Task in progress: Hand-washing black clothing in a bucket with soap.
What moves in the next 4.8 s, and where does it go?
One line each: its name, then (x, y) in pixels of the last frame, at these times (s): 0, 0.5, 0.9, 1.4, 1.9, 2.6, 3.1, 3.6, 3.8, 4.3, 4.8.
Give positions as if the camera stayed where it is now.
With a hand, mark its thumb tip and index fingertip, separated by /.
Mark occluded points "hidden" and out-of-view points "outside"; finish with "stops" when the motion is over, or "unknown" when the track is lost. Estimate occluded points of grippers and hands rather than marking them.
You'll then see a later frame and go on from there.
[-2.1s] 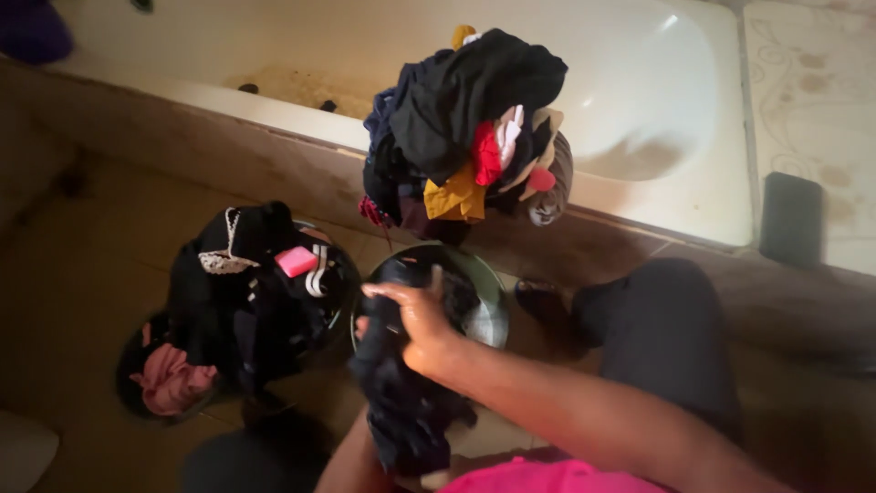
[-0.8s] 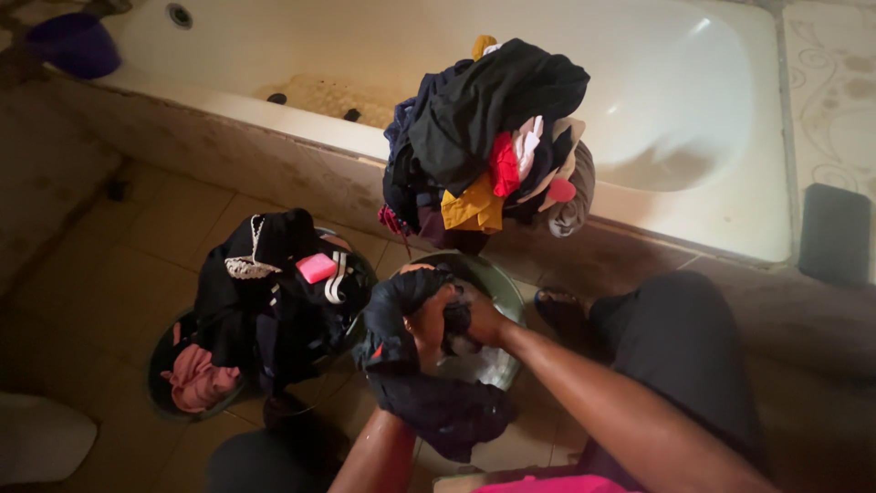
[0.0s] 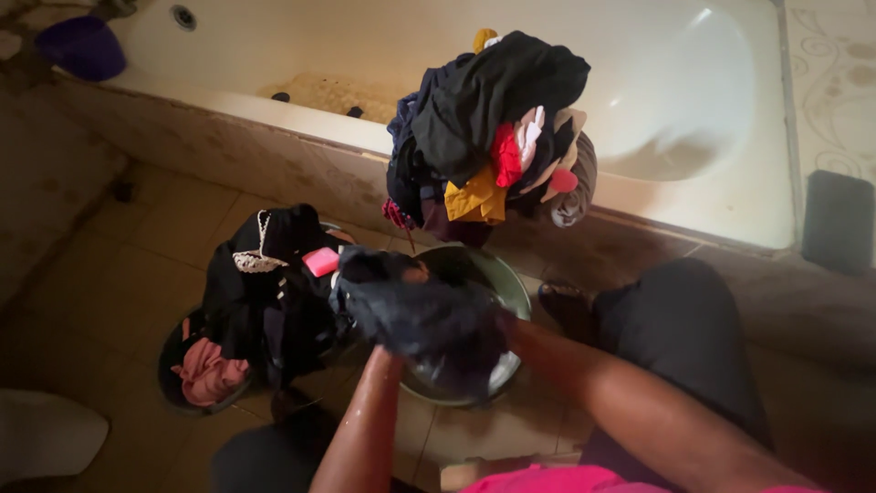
dark navy-black garment: (418, 322) (375, 260) (376, 251) (386, 251) (388, 266) (410, 270) (407, 275) (407, 278) (422, 286) (369, 294) (372, 79)
left hand: (363, 284)/(359, 260) (352, 279)/(350, 262) (393, 274)/(390, 268) (416, 276)/(408, 270) (421, 280)/(411, 273) (432, 292)/(429, 274) (428, 304)/(431, 300) (430, 318)/(397, 276) (445, 333)/(412, 281) (319, 269)/(323, 252) (373, 281)/(381, 279)
right hand: (429, 316)/(421, 302) (410, 359)/(413, 285) (441, 299)/(414, 259) (427, 309)/(421, 275) (422, 321)/(414, 274) (422, 363)/(409, 328) (425, 367)/(424, 291) (465, 252)/(458, 234) (458, 255)/(439, 232) (376, 331)/(376, 228) (357, 95)/(364, 28)

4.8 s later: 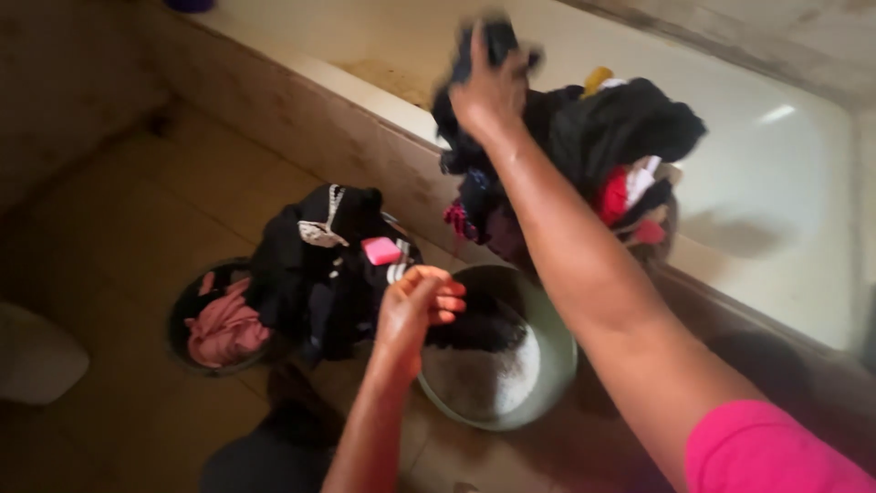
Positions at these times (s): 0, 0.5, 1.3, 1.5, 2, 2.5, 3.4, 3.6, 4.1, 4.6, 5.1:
dark navy-black garment: (479, 75) (465, 143) stops
black garment with pale print: (476, 326) (476, 326) (464, 343) (457, 334) (464, 348) (475, 336) (464, 368) (473, 381) (482, 372) (479, 331) (470, 384)
pink soap bar: (382, 251) (382, 251) (382, 251) (382, 251) (382, 251) (382, 251) (372, 247) (371, 245) (486, 335) (546, 276) (494, 323)
left hand: (435, 276)/(442, 276) (443, 275)/(448, 281) (428, 291)/(433, 294) (426, 293)/(429, 299) (446, 325)/(444, 324) (439, 278)/(470, 298) (472, 315)/(462, 315) (467, 316)/(445, 308) (465, 299)/(480, 314) (450, 291)/(434, 300) (454, 313)/(465, 309)
right hand: (454, 88)/(482, 25) (432, 130)/(460, 108) (463, 378)/(458, 354) (463, 382)/(459, 364) (471, 329)/(469, 329) (461, 324)/(471, 314) (370, 250)/(370, 237) (371, 259)/(367, 229) (454, 347)/(468, 330) (511, 278)/(514, 275) (460, 316)/(475, 321)

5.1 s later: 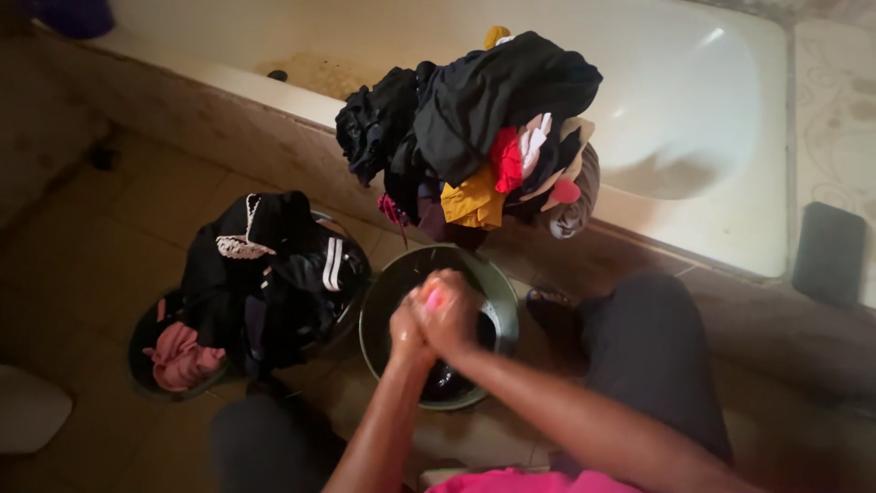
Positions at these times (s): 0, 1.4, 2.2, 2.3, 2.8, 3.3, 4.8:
black garment with pale print: (441, 356) (437, 311) (435, 351) (426, 360) (445, 331) (449, 336) (439, 300)
pink soap bar: (434, 297) (470, 247) (458, 297) hidden hidden hidden (478, 263)
left hand: (418, 290)/(430, 284) (402, 293)/(417, 292) (418, 286)/(417, 308) (422, 304)/(425, 304) (412, 295)/(423, 289) (417, 297)/(431, 295) (402, 289)/(404, 308)
right hand: (411, 295)/(427, 296) (450, 265)/(461, 256) (438, 303)/(442, 308) (430, 315)/(438, 323) (463, 281)/(465, 287) (449, 302)/(446, 306) (450, 274)/(463, 268)

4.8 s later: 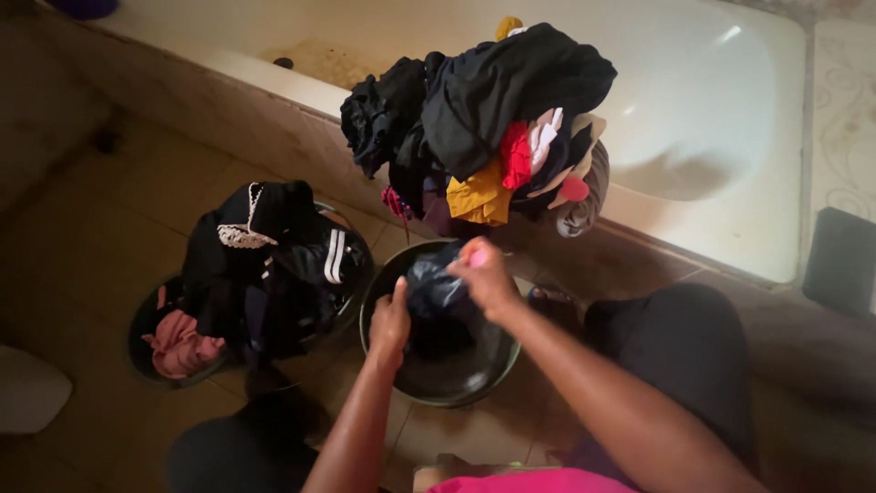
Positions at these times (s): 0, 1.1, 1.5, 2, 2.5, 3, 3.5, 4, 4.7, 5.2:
black garment with pale print: (438, 294) (450, 340) (443, 328) (459, 315) (422, 359) (425, 321) (451, 325) (442, 336) (439, 326) (453, 346)
pink soap bar: (478, 256) (411, 330) (455, 271) (415, 332) (416, 320) (453, 273) (447, 270) (449, 266) (459, 248) (443, 266)
left hand: (400, 284)/(402, 303) (407, 294)/(430, 295) (417, 283)/(437, 286) (400, 297)/(418, 309) (389, 289)/(422, 297) (410, 276)/(398, 282) (427, 288)/(443, 296) (427, 306)/(451, 315) (407, 287)/(425, 308) (430, 307)/(433, 310)
right hand: (449, 268)/(462, 261) (388, 336)/(403, 322) (446, 273)/(442, 281) (394, 348)/(406, 340) (396, 324)/(404, 319) (429, 274)/(428, 278) (427, 280)/(438, 283) (434, 278)/(440, 271) (442, 252)/(442, 255) (430, 285)/(432, 278)

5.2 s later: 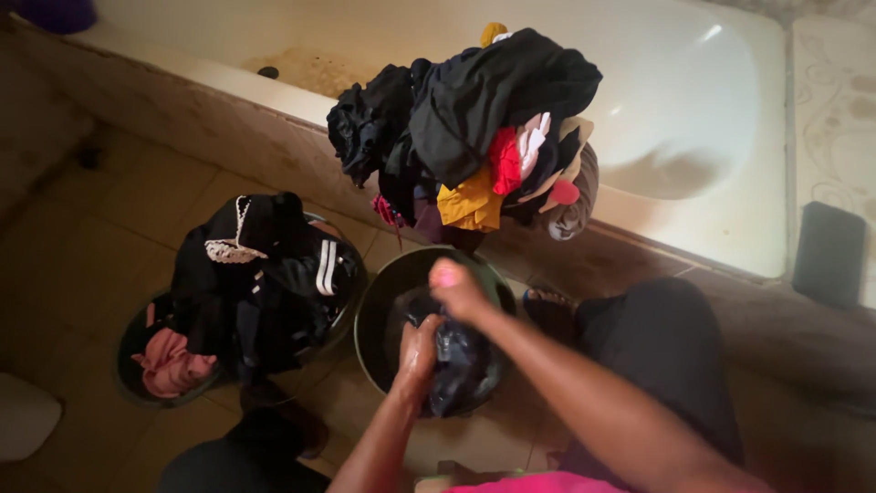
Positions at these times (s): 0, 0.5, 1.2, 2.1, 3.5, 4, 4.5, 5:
black garment with pale print: (456, 356) (447, 310) (442, 340) (434, 328) (425, 335) (435, 315) (409, 358) (412, 339)
pink soap bar: (445, 277) (470, 261) hidden (451, 277) (425, 293) (416, 306) (407, 320) (452, 284)
left hand: (432, 317)/(436, 321) (401, 287)/(387, 290) (415, 295)/(428, 301) (423, 298)/(431, 303) (397, 300)/(417, 306) (420, 297)/(436, 297) (399, 307)/(413, 307) (392, 307)/(406, 306)
right hand: (432, 295)/(434, 288) (448, 269)/(460, 277) (431, 296)/(425, 302) (422, 278)/(444, 278) (403, 300)/(413, 306) (432, 263)/(438, 270) (407, 330)/(404, 317) (450, 257)/(457, 276)

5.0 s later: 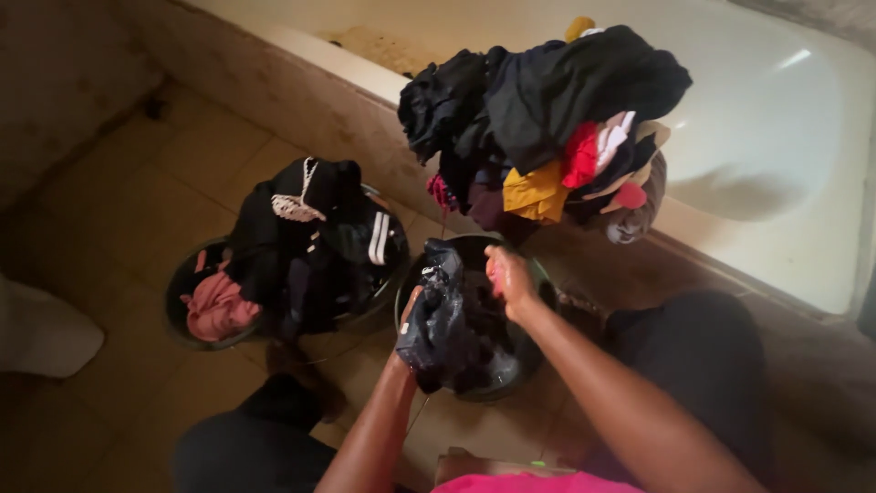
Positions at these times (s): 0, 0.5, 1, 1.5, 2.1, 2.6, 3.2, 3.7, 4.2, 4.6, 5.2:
black garment with pale print: (442, 322) (452, 336) (458, 326) (465, 295) (459, 316) (456, 291) (470, 316) (465, 308) (455, 299) (460, 307) (465, 326)
pink soap bar: (494, 273) (351, 222) stops
left hand: (428, 287)/(441, 288) (421, 285)/(445, 290) (419, 277)/(441, 281) (412, 273)/(442, 286) (449, 281)/(462, 282) (445, 287)/(469, 295) (455, 292)/(471, 294) (451, 292)/(467, 306) (437, 307)/(451, 312) (452, 296)/(464, 303) (457, 298)/(473, 306)
right hand: (490, 248)/(493, 268) (364, 222)/(354, 207) (448, 250)/(450, 260) (483, 243)/(473, 259) (464, 268)/(464, 284) (437, 293)/(444, 275) (441, 303)/(448, 314) (450, 295)/(456, 299) (418, 345)/(427, 348) (452, 297)/(455, 297) (467, 293)/(475, 312)

